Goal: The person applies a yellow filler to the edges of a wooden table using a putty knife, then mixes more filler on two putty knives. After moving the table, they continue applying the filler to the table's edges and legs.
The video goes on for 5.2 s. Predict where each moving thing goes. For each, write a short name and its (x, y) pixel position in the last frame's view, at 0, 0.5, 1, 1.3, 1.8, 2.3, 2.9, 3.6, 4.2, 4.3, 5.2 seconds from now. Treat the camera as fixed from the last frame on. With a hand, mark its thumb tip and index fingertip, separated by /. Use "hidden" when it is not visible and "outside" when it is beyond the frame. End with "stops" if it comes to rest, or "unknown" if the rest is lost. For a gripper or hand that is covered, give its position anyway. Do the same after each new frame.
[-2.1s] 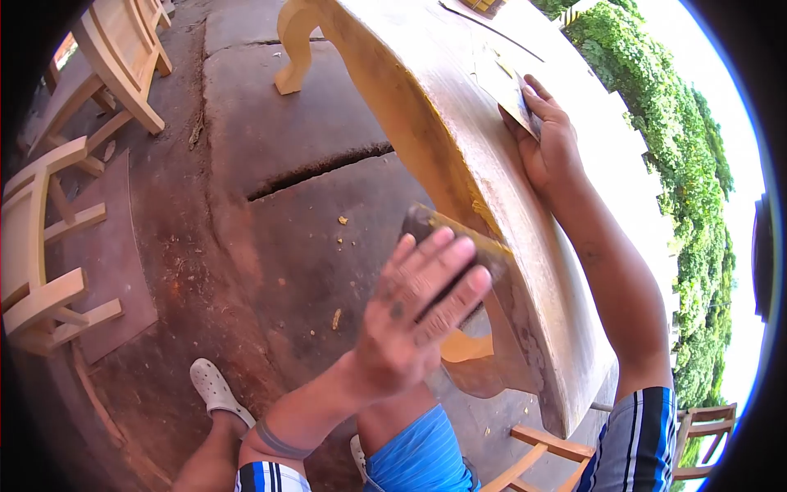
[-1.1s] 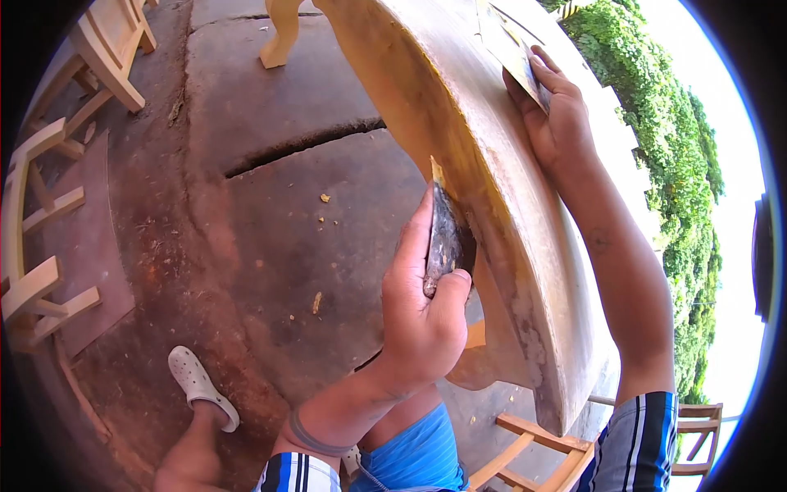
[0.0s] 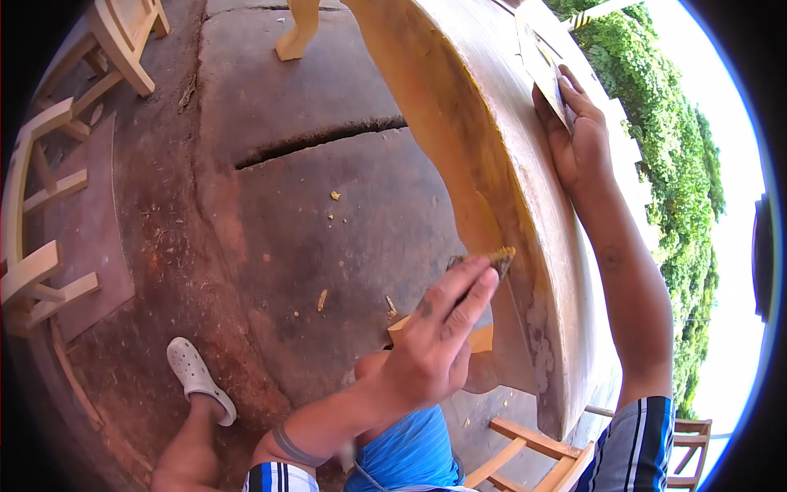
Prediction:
dark metal putty scraper: (480, 271) (426, 199) (502, 328) (512, 268) (435, 157) (506, 337) (504, 270) (526, 382) (533, 283) (510, 249) (544, 244)
yellow-coated metal putty scraper: (544, 74) (548, 78) (542, 73) (544, 73) (542, 74) (538, 70) (535, 69) (544, 74) (606, 201) (607, 199) (597, 196)
left hand: (457, 315)/(490, 265) (403, 238)/(435, 178) (483, 361)/(534, 339) (520, 300)/(550, 270) (407, 188)/(463, 131) (487, 372)/(537, 357) (451, 312)/(522, 275) (506, 405)/(556, 392) (484, 344)/(553, 296) (465, 293)/(532, 233) (489, 294)/(562, 240)
right hand: (565, 81)/(556, 67) (567, 81)/(558, 69) (565, 77)/(557, 63) (565, 75)/(557, 62) (565, 79)/(557, 65) (561, 74)/(552, 62) (563, 78)/(554, 64) (571, 85)/(562, 71) (623, 206)/(615, 184) (623, 202)/(613, 183) (617, 203)/(609, 181)

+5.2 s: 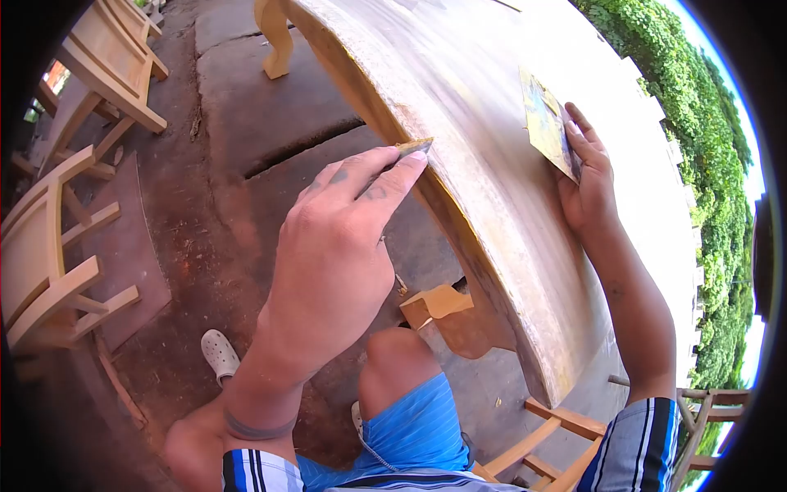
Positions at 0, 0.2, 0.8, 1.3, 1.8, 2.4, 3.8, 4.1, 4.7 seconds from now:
dark metal putty scraper: (396, 162) (426, 231) (455, 261) (437, 267) (402, 219) (395, 215) (439, 278) (505, 366) (469, 238)
yellow-coated metal putty scraper: (550, 125) (547, 126) (554, 122) (560, 129) (566, 128) (567, 113) (566, 115) (571, 119) (490, 236)
left hand: (352, 218)/(419, 154) (412, 278)/(479, 232) (470, 294)/(479, 261) (417, 290)/(456, 258) (393, 252)/(401, 208) (386, 229)/(410, 197) (423, 302)/(449, 269) (494, 391)/(525, 380) (373, 323)/(535, 261)
right hand: (570, 125)/(563, 108) (572, 124)/(563, 106) (577, 121)/(567, 108) (576, 128)/(570, 108) (578, 130)/(572, 109) (578, 128)/(572, 109) (577, 124)/(573, 107) (579, 122)/(571, 107) (550, 180)/(522, 138)

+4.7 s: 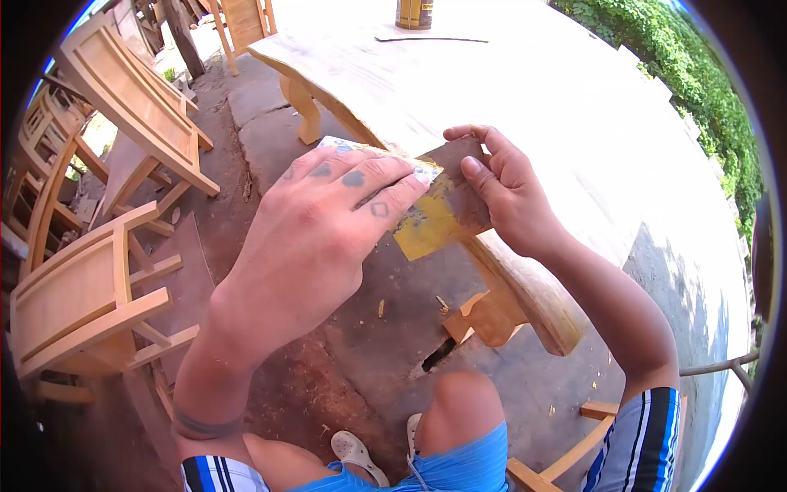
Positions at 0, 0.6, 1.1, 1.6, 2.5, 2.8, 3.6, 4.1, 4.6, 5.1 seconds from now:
dark metal putty scraper: (384, 172) (297, 283) (306, 269) (188, 228) (168, 261) (174, 307) (186, 314) (209, 291) (395, 311) (473, 304)
yellow-coated metal putty scraper: (443, 200) (406, 216) (341, 207) (271, 218) (224, 227) (212, 239) (209, 239) (282, 226) (555, 183) (583, 206)
left hand: (359, 212)/(418, 177) (274, 312)/(310, 266) (313, 308)/(316, 276) (190, 280)/(215, 218) (156, 316)/(187, 261) (163, 359)/(188, 304) (215, 355)/(189, 305) (197, 357)/(239, 288) (382, 341)/(383, 286) (473, 320)/(474, 280)
right hand: (465, 157)/(447, 141) (442, 165)/(423, 152) (380, 157)/(364, 145) (298, 175)/(284, 153) (256, 179)/(240, 159) (244, 179)/(228, 159) (235, 171)/(233, 154) (327, 174)/(310, 142) (590, 184)/(573, 173) (612, 218)/(603, 207)

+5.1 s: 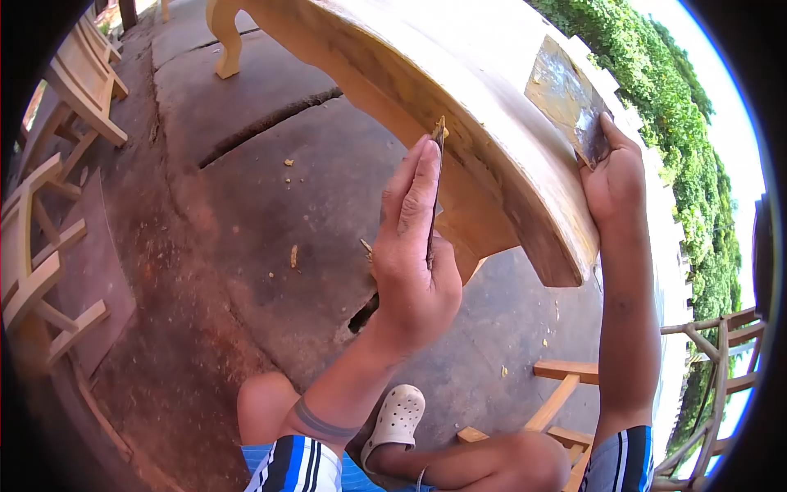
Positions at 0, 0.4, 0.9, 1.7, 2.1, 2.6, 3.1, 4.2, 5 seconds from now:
dark metal putty scraper: (437, 191) (403, 185) (455, 175) (527, 265) (393, 206) (449, 214) (466, 215) (432, 188) (411, 175)
left hand: (435, 225)/(440, 143) (386, 228)/(413, 140) (437, 214)/(454, 135) (527, 299)/(569, 257) (394, 237)/(394, 167) (446, 231)/(434, 156) (464, 208)/(467, 150) (426, 225)/(429, 146) (412, 204)/(434, 145)

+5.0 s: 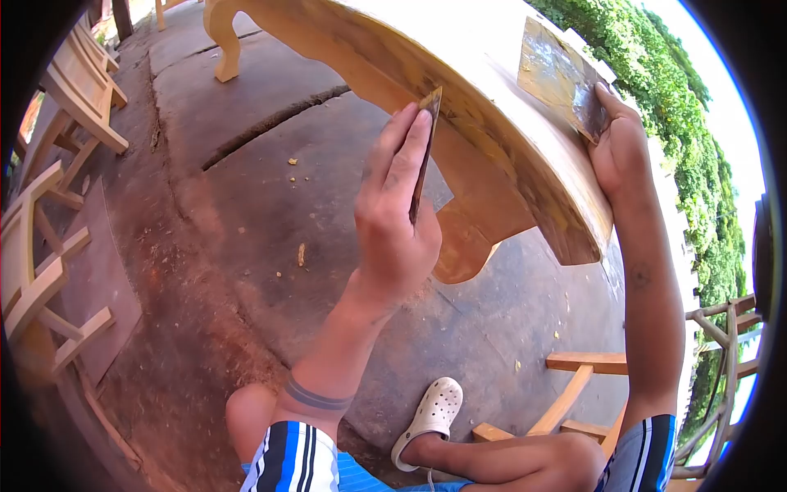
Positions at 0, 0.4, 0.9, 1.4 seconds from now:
dark metal putty scraper: (425, 154) (496, 226) (465, 178) (495, 229)
left hand: (427, 184)/(448, 122) (470, 255)/(499, 197) (441, 212)/(472, 137) (469, 271)/(500, 198)

